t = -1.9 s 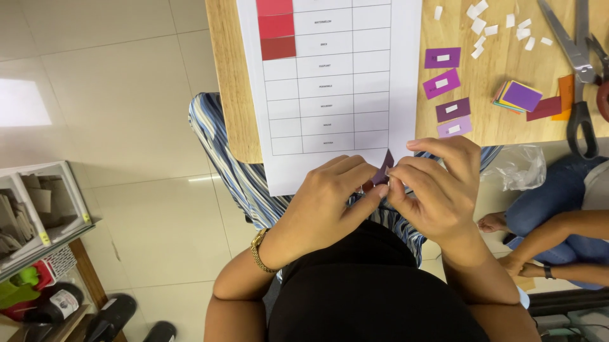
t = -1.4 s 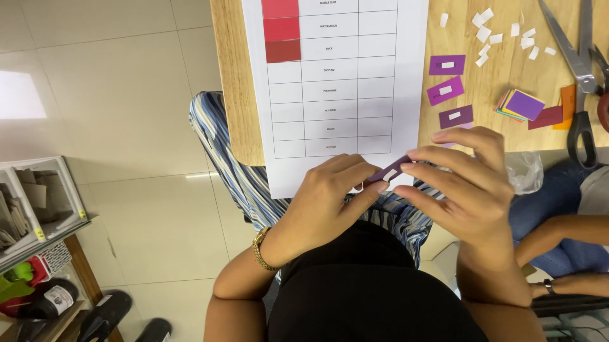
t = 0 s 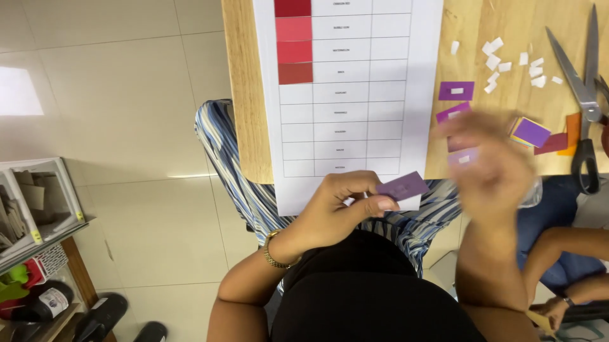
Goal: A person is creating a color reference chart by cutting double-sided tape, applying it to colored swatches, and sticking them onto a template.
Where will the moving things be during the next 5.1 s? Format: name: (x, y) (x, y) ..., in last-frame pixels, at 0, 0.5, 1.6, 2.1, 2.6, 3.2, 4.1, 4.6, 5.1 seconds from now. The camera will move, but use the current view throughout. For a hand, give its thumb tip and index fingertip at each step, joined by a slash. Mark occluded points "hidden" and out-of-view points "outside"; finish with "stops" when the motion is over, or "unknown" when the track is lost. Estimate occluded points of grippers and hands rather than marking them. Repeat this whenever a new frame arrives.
dark eggplant-purple swatch: (402, 187) (371, 151) (297, 90) stops
left hand: (391, 204)/(394, 210) (341, 182)/(339, 172) (276, 114)/(280, 96) (276, 115)/(281, 97) (277, 118)/(284, 95) (275, 118)/(286, 94) (291, 129)/(285, 95) (285, 129)/(279, 98) (282, 127)/(277, 100)
right hand: (456, 163)/(457, 143) (366, 172)/(379, 154) (300, 96)/(296, 93) (299, 94)/(295, 91) (298, 93)/(294, 90) (310, 108)/(305, 97) (460, 104)/(473, 84) (459, 104)/(469, 83) (462, 119)/(467, 108)

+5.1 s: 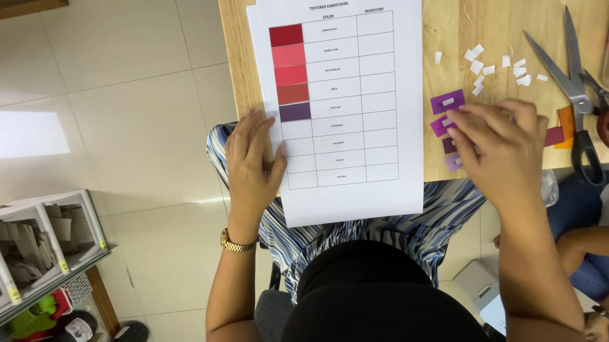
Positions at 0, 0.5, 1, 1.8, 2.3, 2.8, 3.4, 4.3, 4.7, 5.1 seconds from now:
violet-purple swatch: (447, 102) (448, 99) (450, 93) (422, 188) (415, 192) (413, 188) (413, 187) (397, 167) (383, 176) (382, 198)
left hand: (279, 145)/(272, 121) (278, 146)/(272, 123) (279, 146)/(269, 123) (416, 206)/(420, 191) (412, 207)/(411, 197) (413, 202)/(409, 193) (413, 202)/(407, 194) (382, 177)/(382, 179) (365, 180)/(378, 190) (375, 194)/(386, 203)
right hand: (450, 124)/(453, 113) (436, 110)/(468, 92) (447, 97)/(471, 86) (422, 189)/(425, 182) (421, 193)/(415, 187) (426, 188)/(413, 180) (424, 184)/(416, 178) (464, 140)/(456, 146) (536, 87)/(520, 75) (381, 209)/(386, 197)

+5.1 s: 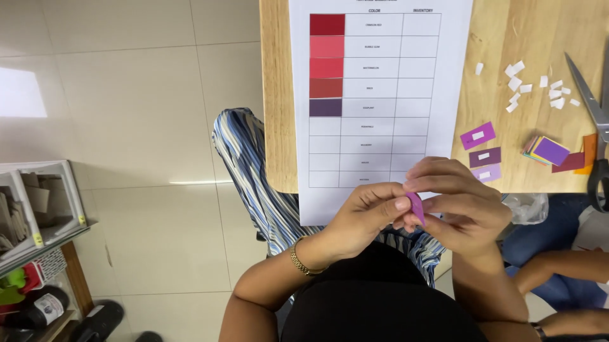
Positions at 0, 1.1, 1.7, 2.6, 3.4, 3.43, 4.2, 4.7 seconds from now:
violet-purple swatch: (416, 206) (322, 122) (322, 122) (331, 115) stops
bright magenta swatch: (478, 135) (478, 135) (478, 135) (478, 135) (478, 135) (478, 135) (474, 121) (471, 119)
left hand: (407, 201)/(417, 212) (303, 139)/(307, 130) (300, 137)/(311, 127) (301, 137)/(309, 134) (434, 144)/(458, 125) (444, 140)/(469, 128) (461, 119)/(484, 118) (457, 121)/(481, 113)
right hand: (412, 217)/(419, 206) (326, 124)/(326, 128) (325, 123)/(323, 127) (344, 144)/(337, 126) (498, 169)/(502, 160) (496, 172)/(498, 163) (545, 204)/(536, 200) (546, 211)/(537, 207)

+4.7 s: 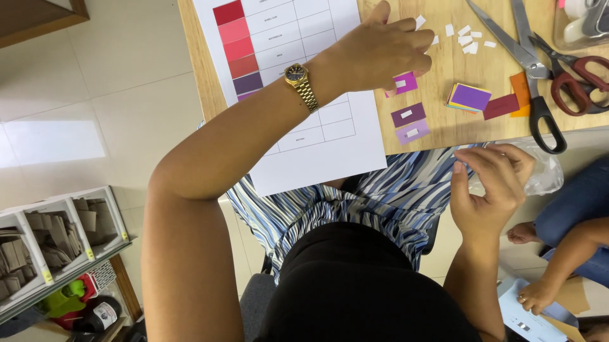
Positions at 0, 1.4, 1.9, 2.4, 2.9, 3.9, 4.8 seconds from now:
bright magenta swatch: (401, 84) (401, 80) (401, 77) (401, 77) (402, 76) (409, 81) (401, 121)
left hand: (388, 88)/(404, 75) (392, 93)/(383, 63) (395, 84)/(383, 83) (394, 80)/(383, 86) (385, 70)/(378, 81) (399, 96)/(408, 72) (393, 139)/(397, 108)
right hand: (461, 156)/(456, 154) (416, 79)/(421, 68) (413, 75)/(417, 67) (410, 79)/(416, 67) (410, 81)/(421, 72) (409, 82)/(416, 87) (409, 121)/(402, 123)

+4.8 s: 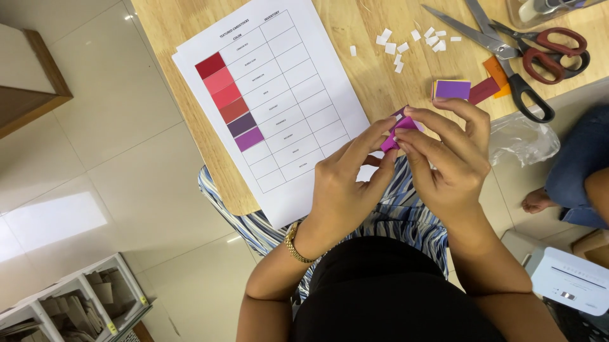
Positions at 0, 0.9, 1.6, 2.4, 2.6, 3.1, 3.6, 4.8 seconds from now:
bright magenta swatch: (398, 134) (391, 128) (392, 115) (368, 118) (370, 133) (384, 153) (275, 147) (252, 154)
left hand: (394, 151)/(391, 124) (387, 146)/(377, 124) (379, 133)/(376, 119) (360, 135)/(345, 107) (362, 150)/(346, 123) (364, 184)/(367, 171) (241, 177)/(237, 168) (245, 175)/(242, 164)
right hand: (404, 132)/(398, 135) (391, 135)/(396, 127) (414, 119)/(405, 119) (417, 44)/(422, 49) (398, 82)/(391, 66) (389, 163)/(407, 128) (276, 153)/(270, 146) (253, 156)/(251, 157)

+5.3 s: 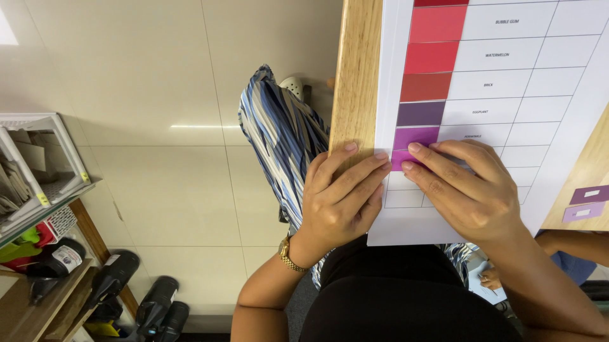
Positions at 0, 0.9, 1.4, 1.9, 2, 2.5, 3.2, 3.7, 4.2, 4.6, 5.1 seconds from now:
dark plum swatch: (591, 195) (591, 195) (591, 195) (591, 195) (591, 195) (591, 195) (591, 195) (608, 169) outside (606, 180) outside
light lavender swatch: (582, 212) (582, 212) (582, 212) (582, 212) (582, 212) (582, 212) (601, 216) (591, 218) outside outside outside
left hand: (379, 179)/(388, 165) (373, 182)/(395, 160) (370, 181)/(395, 160) (369, 181)/(395, 164) (373, 181)/(397, 165) (466, 71)/outside (459, 75)/outside (382, 216)/(373, 187) (452, 246)/(467, 207) (454, 252)/(464, 215) (590, 312)/(588, 279)
right hand: (414, 164)/(409, 165) (409, 163)/(406, 161) (431, 164)/(427, 159) (440, 171)/(434, 163) (446, 180)/(443, 165) outside outside (577, 197)/outside (603, 231)/outside (535, 213)/(603, 184) (598, 279)/(585, 281)

